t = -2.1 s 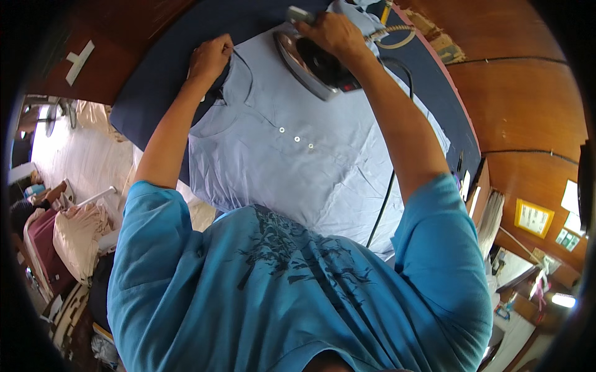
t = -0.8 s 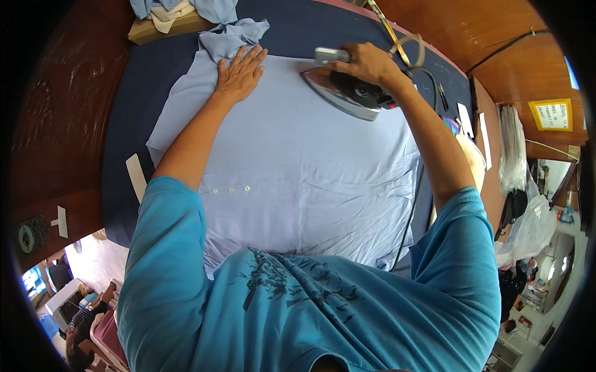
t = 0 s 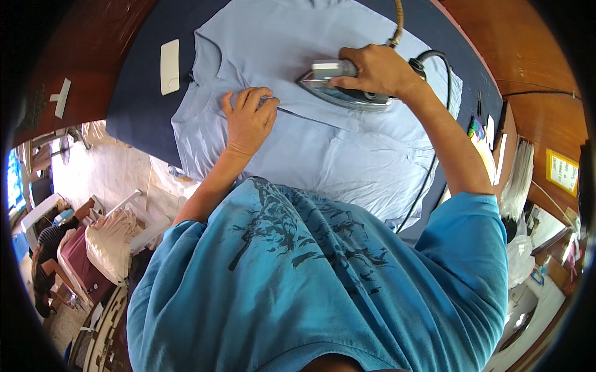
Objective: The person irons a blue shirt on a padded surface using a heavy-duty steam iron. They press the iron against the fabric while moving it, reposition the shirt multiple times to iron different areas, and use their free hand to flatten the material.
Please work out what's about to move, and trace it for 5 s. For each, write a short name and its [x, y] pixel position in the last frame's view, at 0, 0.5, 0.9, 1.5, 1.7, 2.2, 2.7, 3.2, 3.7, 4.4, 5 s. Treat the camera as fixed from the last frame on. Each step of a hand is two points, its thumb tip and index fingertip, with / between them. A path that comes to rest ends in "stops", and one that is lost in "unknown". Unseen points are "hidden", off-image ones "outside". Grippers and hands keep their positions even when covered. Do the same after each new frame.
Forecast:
steam iron: [346, 87] [283, 68] [428, 124] [442, 122] [425, 139] [374, 105] [454, 101] [449, 84] [430, 56] [400, 81] [250, 34]
light blue buttoned shirt: [312, 126] [321, 122] [320, 123] [329, 120] [332, 122] [324, 122] [331, 110] [345, 110] [331, 114] [322, 111] [313, 121]
left hand: [271, 107]/[275, 102] [244, 95]/[236, 83] [245, 90]/[243, 77] [392, 146]/[396, 142] [383, 157]/[387, 153] [238, 81]/[226, 66] [239, 86]/[229, 71] [355, 44]/[361, 27] [330, 9]/outside [341, 11]/outside [175, 118]/[168, 118]
right hand: [332, 80]/[347, 61] [237, 68]/[251, 48] [429, 103]/[441, 95] [439, 107]/[444, 101] [421, 134]/[427, 116] [350, 97]/[354, 76] [459, 74]/[464, 74] [452, 59]/[457, 55] [425, 26]/[430, 24] [390, 55]/[406, 50] [219, 18]/outside

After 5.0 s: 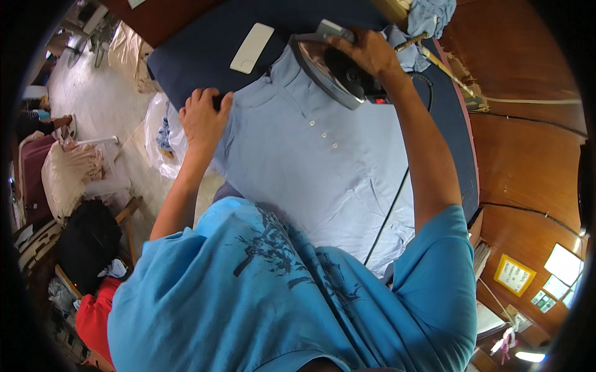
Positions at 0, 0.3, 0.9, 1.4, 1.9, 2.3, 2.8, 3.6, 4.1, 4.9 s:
steam iron: [337, 70] [333, 57] [354, 83] [346, 99] [334, 93] [375, 141] [387, 138] [320, 70] [371, 107] [379, 112]
left hand: [224, 95]/[216, 89] [218, 92]/[213, 94] [237, 86]/[234, 76] [286, 85]/[281, 81] [275, 89]/[270, 89] [272, 88]/[266, 89] [266, 88]/[261, 80] [214, 87]/[208, 93] [336, 107]/[339, 91] [333, 44]/[331, 26]
right hand: [328, 41]/[346, 33] [309, 28]/[330, 21] [339, 56]/[355, 48] [331, 83]/[344, 70] [323, 90]/[327, 69] [374, 150]/[376, 125] [383, 121]/[399, 111] [302, 49]/[314, 35] [366, 76]/[381, 68] [379, 85]/[392, 81]

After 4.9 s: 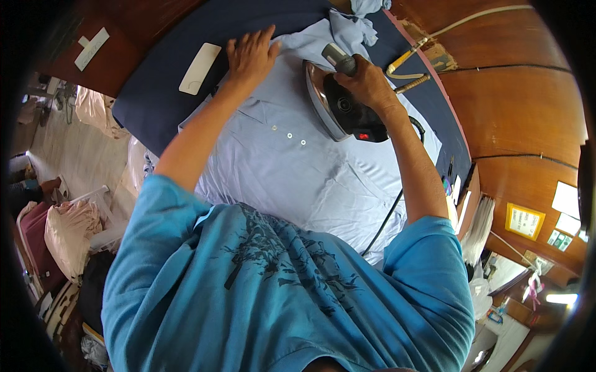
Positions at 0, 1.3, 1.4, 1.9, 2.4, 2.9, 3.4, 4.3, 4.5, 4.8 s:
steam iron: [343, 100] [294, 63] [301, 56] [298, 65] [335, 127] [302, 126] [268, 188] [435, 228] [442, 219] [447, 222]
light blue buttoned shirt: [312, 163] [311, 163] [313, 158] [315, 161] [317, 168] [307, 176] [329, 190] [312, 154] [307, 149] [315, 157]
left hand: [282, 46]/[275, 29] [243, 54]/[238, 54] [243, 56]/[237, 57] [241, 50]/[237, 49] [249, 96]/[243, 91] [184, 127]/[176, 125] [192, 165]/[191, 170] [174, 158]/[172, 163] [171, 155]/[161, 151] [216, 147]/[209, 127]
right hand: [336, 75]/[348, 66] [282, 37]/[288, 21] [287, 30]/[296, 16] [286, 44]/[292, 27] [335, 109]/[338, 89] [297, 102]/[301, 76] [258, 173]/[266, 147] [443, 214]/[454, 207] [454, 214]/[463, 211] [424, 194]/[426, 194]

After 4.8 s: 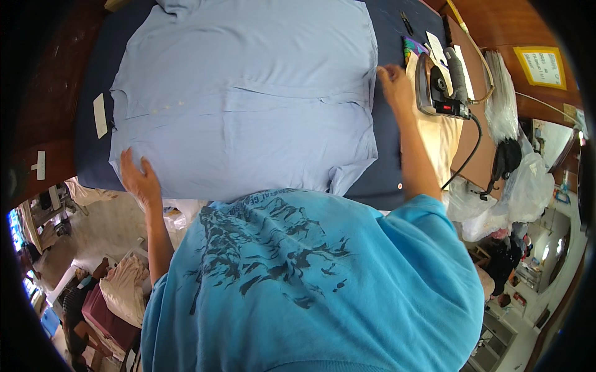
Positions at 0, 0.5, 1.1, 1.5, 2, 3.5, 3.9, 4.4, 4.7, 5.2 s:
steam iron: [440, 87] [440, 87] [440, 87] [435, 87] [428, 84] [379, 89] [364, 95] [298, 114] [360, 93] [373, 77]
light blue buttoned shirt: [237, 104] [240, 101] [249, 102] [262, 104] [257, 91] [258, 90] [233, 123] [234, 129] [228, 106] [238, 102]
left hand: [142, 157]/[126, 149] [148, 139]/[137, 131] [147, 138]/[135, 129] [247, 99]/[250, 81] [333, 87]/[333, 85] [321, 36]/[326, 34] [267, 111]/[278, 108] [228, 108]/[234, 103] [279, 131]/[304, 109] [358, 170]/[366, 155]
right hand: [384, 67]/[392, 67] [363, 82]/[373, 66] [373, 134]/[376, 137] [444, 90]/[459, 88] [438, 67]/[448, 64] [388, 64]/[401, 56] [366, 78]/[371, 56] [298, 113]/[280, 89] [361, 75]/[360, 51] [373, 54]/[378, 36]

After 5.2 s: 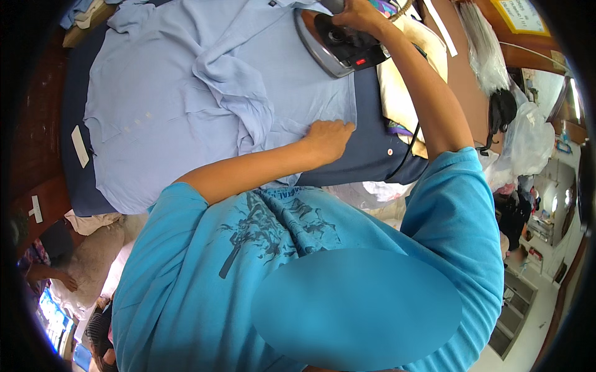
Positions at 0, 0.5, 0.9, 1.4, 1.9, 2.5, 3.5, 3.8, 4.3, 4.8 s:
steam iron: [337, 42] [331, 115] [349, 77] [354, 49] [356, 40] [354, 50] [424, 49] stops
light blue buttoned shirt: [205, 98] [212, 104] [209, 96] [201, 102] [202, 97] [204, 101] [203, 101] [209, 101] [210, 107] [173, 64]
left hand: [341, 142]/[348, 126] [352, 179]/[366, 162] [353, 181]/[366, 164] [335, 151]/[348, 138] [250, 124]/[254, 106] [225, 130]/[226, 113] [101, 66]/[95, 61] [110, 58]/[103, 55] [97, 54]/[98, 54] [108, 41]/[90, 22]
right hand: [334, 19]/[338, 1] [343, 115]/[327, 86] [350, 61]/[361, 46] [357, 28]/[369, 15] [355, 18]/[368, 5] [358, 30]/[367, 14] [313, 15]/[328, 19] outside outside outside

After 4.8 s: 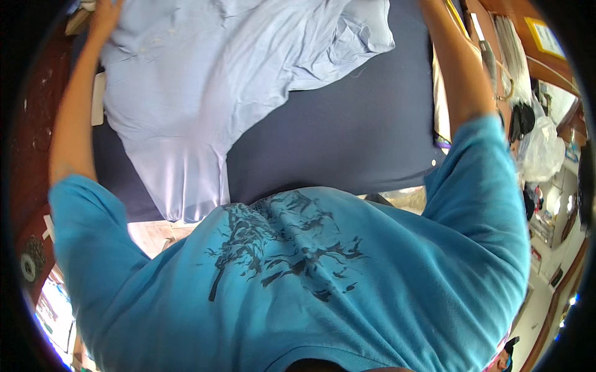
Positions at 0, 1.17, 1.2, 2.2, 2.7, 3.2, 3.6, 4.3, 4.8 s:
light blue buttoned shirt: [223, 51] [248, 82] [248, 84] [262, 54] [246, 59] [254, 72] [256, 71] [253, 53] [257, 67]
white rectangular card: [98, 99] [98, 99] [98, 99] [98, 99] [98, 99] [103, 91] [97, 87] [74, 91] [74, 91]
left hand: [137, 19]/outside [143, 187]/[143, 193] [145, 187]/[145, 194] [144, 126]/[125, 125] [111, 121]/[97, 118] [109, 93]/[100, 94] [113, 102]/[102, 102] outside outside
right hand: outside [417, 111]/[420, 110] [418, 111]/[420, 110] [384, 40]/[390, 42] [399, 8]/[406, 4] outside outside outside outside

